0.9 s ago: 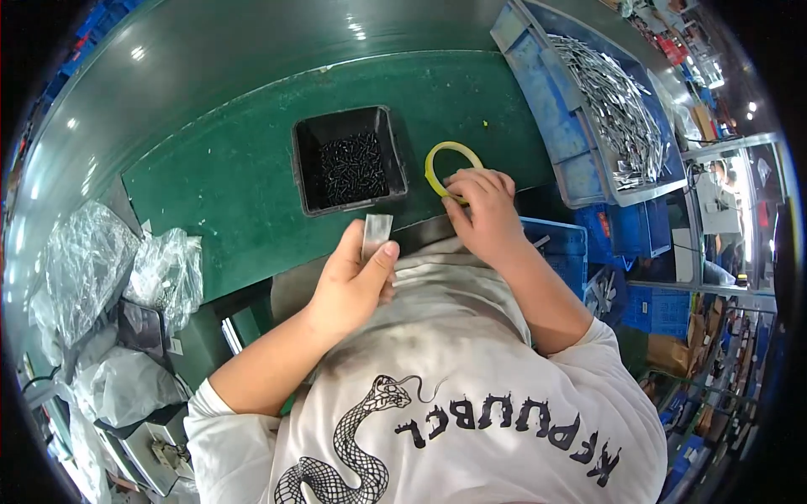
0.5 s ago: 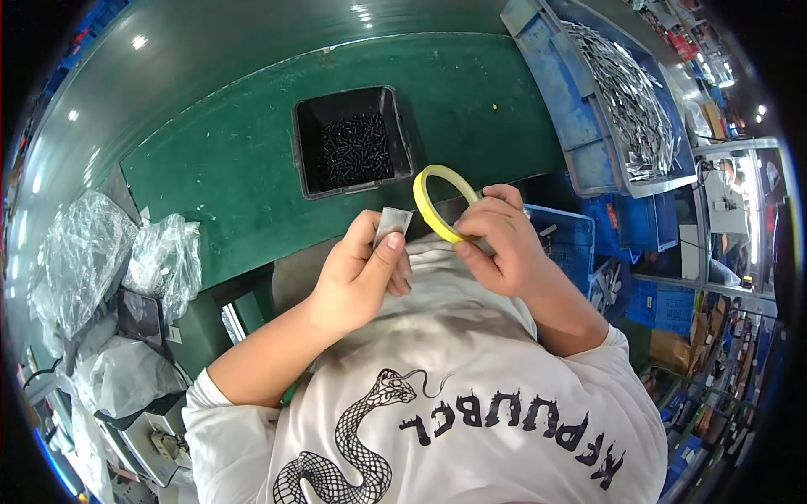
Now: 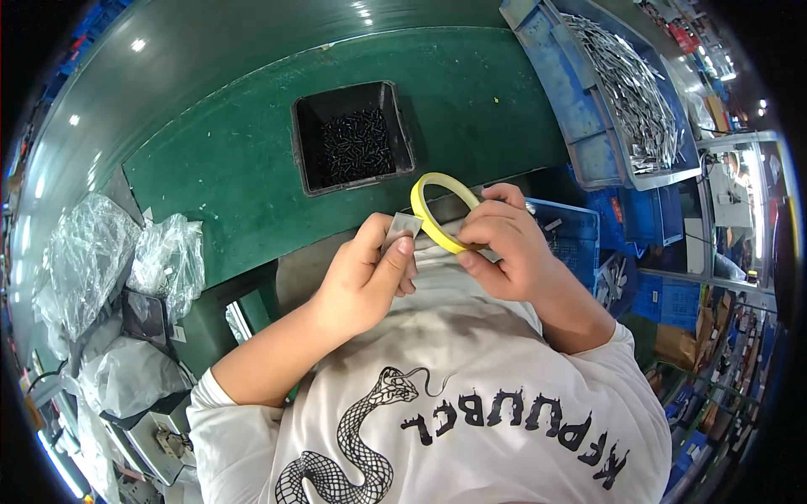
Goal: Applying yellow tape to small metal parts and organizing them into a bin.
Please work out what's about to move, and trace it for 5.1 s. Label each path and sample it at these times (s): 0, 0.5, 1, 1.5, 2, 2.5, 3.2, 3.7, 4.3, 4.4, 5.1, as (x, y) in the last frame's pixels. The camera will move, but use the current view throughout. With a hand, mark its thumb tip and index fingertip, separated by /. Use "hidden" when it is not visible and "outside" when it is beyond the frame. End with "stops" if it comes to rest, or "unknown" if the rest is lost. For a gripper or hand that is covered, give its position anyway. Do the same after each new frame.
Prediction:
yellow tape roll: (446, 213) (446, 213) (442, 214) (438, 217) (427, 227) (426, 231) (432, 232) (441, 230) (437, 231) (440, 228) (445, 224)
flat silver metal strip: (398, 239) (398, 240) (395, 241) (387, 243) (380, 249) (383, 285) (371, 297) (371, 297) (373, 293) (376, 288) (383, 270)
left hand: (403, 240)/(409, 240) (404, 241)/(406, 243) (407, 242)/(405, 246) (405, 235)/(405, 245) (394, 238)/(395, 255) (384, 237)/(381, 281) (364, 225)/(367, 290) (367, 225)/(365, 292) (369, 225)/(374, 287) (382, 233)/(386, 285) (396, 240)/(412, 248)
right hand: (457, 255)/(462, 242) (459, 254)/(464, 241) (456, 257)/(459, 242) (449, 264)/(447, 249) (434, 273)/(438, 258) (433, 273)/(432, 250) (430, 288)/(400, 263) (437, 280)/(403, 258) (429, 271)/(397, 250) (430, 268)/(398, 245) (442, 262)/(412, 235)

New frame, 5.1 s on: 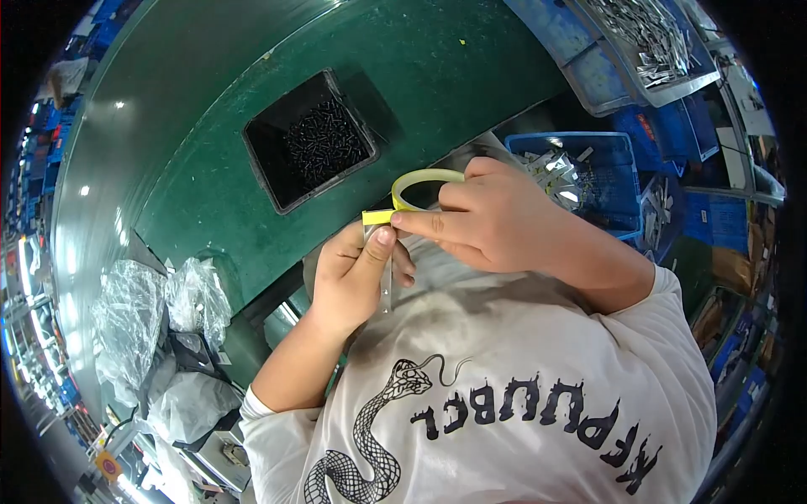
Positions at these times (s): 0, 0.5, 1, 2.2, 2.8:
yellow tape roll: (432, 199) (435, 203) (430, 200) (449, 188) (446, 197)
flat silver metal strip: (381, 262) (373, 258) (368, 230) (368, 245) (375, 264)
left hand: (384, 230)/(409, 231) (404, 243)/(392, 235) (378, 222)/(368, 208) (354, 214)/(385, 215) (355, 220)/(388, 243)
right hand: (441, 239)/(396, 222) (441, 239)/(402, 215) (437, 243)/(396, 222) (451, 228)/(414, 207) (447, 236)/(410, 215)

